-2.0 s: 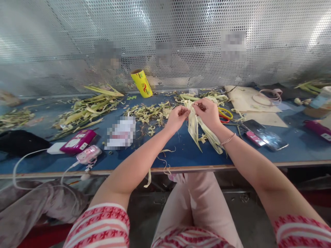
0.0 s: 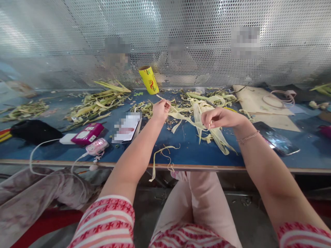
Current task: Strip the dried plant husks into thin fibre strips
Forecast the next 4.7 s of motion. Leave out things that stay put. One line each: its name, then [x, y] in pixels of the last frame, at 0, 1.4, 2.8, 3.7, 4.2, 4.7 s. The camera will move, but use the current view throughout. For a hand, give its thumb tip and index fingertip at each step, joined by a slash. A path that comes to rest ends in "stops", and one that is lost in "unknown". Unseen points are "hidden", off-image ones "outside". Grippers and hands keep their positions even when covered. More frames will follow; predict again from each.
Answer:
pale split husk strip: [187, 119] [191, 111] [193, 109] [198, 108] [198, 111] [195, 113]
left hand: [166, 100]/[164, 100] [195, 113]/[189, 111] [197, 109]/[191, 107] [202, 110]/[195, 111] [199, 107]/[196, 110] [192, 102]/[190, 107]
right hand: [209, 129]/[209, 129] [190, 115]/[196, 112] [192, 109]/[196, 108] [195, 105]/[199, 98] [195, 103]/[200, 101] [195, 111]/[199, 107]

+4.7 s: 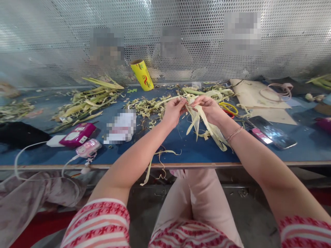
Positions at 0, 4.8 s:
pale split husk strip: [192, 109] [160, 88]
left hand: [188, 98]/[186, 103] [167, 86]/[165, 91]

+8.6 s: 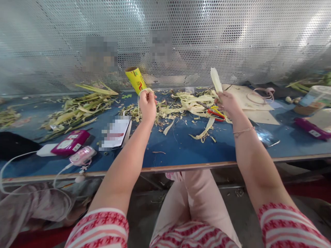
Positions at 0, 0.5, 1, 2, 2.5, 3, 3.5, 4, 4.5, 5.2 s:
pale split husk strip: [148, 92] [127, 73] [126, 65] [149, 96] [148, 97] [150, 95] [152, 96] [157, 98] [181, 111] [184, 112]
broad pale husk leaf: [217, 83] [214, 93] [213, 113] [207, 114] stops
tuft of brown fibres: hidden hidden hidden hidden hidden [167, 100] [177, 91] [192, 120] [190, 125] [189, 123]
left hand: [150, 89]/[152, 95] [130, 66]/[133, 73] [135, 66]/[134, 68] [151, 95]/[153, 98] [150, 94]/[151, 99] [152, 94]/[153, 98] [154, 96]/[155, 100] [159, 98]/[159, 103] [185, 113]/[183, 116] [185, 114]/[182, 112]
right hand: [218, 91]/[213, 95] [213, 101]/[214, 102] [207, 116]/[208, 109] [198, 101]/[195, 95] [177, 104]/[172, 106] [169, 101]/[167, 103] [184, 86]/[185, 87] [200, 115]/[196, 114] [194, 134]/[195, 135] [190, 113]/[187, 115]

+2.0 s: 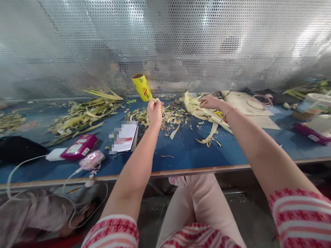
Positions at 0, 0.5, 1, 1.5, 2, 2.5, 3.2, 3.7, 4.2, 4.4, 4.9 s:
pale split husk strip: [156, 102] [156, 103] [157, 101] [159, 102] [163, 104] [187, 116] [190, 117] stops
tuft of brown fibres: hidden hidden [172, 105] [186, 98] [197, 125] [196, 130] stops
left hand: [159, 101]/[161, 104] [157, 100]/[159, 105] [159, 100]/[160, 103] [161, 102]/[162, 105] [165, 104]/[166, 108] [190, 118]/[189, 121] [191, 119]/[188, 117] [193, 120]/[192, 119] [192, 121]/[190, 119] [190, 120]/[189, 119] [192, 123]/[190, 118]
right hand: [201, 106]/[199, 101] [182, 109]/[176, 111] [174, 106]/[172, 108] [191, 93]/[192, 94] [204, 120]/[200, 119] [199, 138]/[200, 139] [196, 119]/[192, 120] [192, 122]/[191, 123] [192, 121]/[192, 122] stops

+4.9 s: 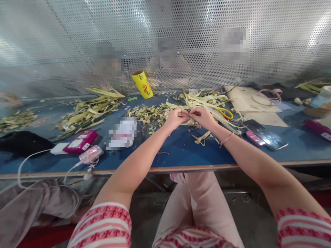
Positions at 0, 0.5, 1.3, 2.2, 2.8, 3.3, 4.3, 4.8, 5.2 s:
left hand: [190, 119]/[188, 115] [187, 113]/[186, 111] [189, 111]/[186, 112] [186, 111]/[189, 110] [189, 108]/[188, 112] [188, 109]/[189, 109] [181, 106]/[182, 107] [188, 112]/[191, 112] [189, 115]/[193, 117]
right hand: [189, 115]/[189, 116] [189, 118]/[188, 121] [190, 115]/[186, 114] [195, 116]/[196, 119] [193, 115]/[195, 119] [193, 111]/[194, 112] [191, 111]/[192, 112] [197, 110]/[198, 111] [191, 110]/[195, 112]

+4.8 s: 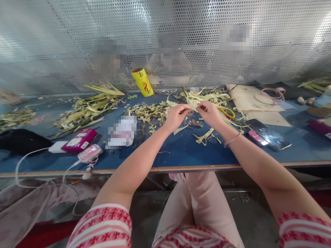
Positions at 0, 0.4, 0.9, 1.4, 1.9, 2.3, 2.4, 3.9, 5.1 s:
pale split husk strip: [193, 108] [193, 110] [190, 111] [192, 111] [192, 111] [191, 111] [191, 111] [192, 109] [188, 112]
left hand: [190, 110]/[192, 111] [191, 114]/[194, 115] [188, 113]/[190, 113] [193, 113]/[192, 113] [192, 111]/[191, 113] [190, 114]/[192, 113] [190, 114]/[192, 113] [194, 110]/[192, 112] [182, 105]/[181, 108]
right hand: [198, 109]/[199, 110] [192, 109]/[197, 110] [193, 113]/[194, 114] [194, 113]/[193, 115] [194, 113]/[193, 113] [193, 113]/[193, 114] [194, 113]/[192, 114] [191, 112]/[194, 107] [189, 119]/[191, 109]

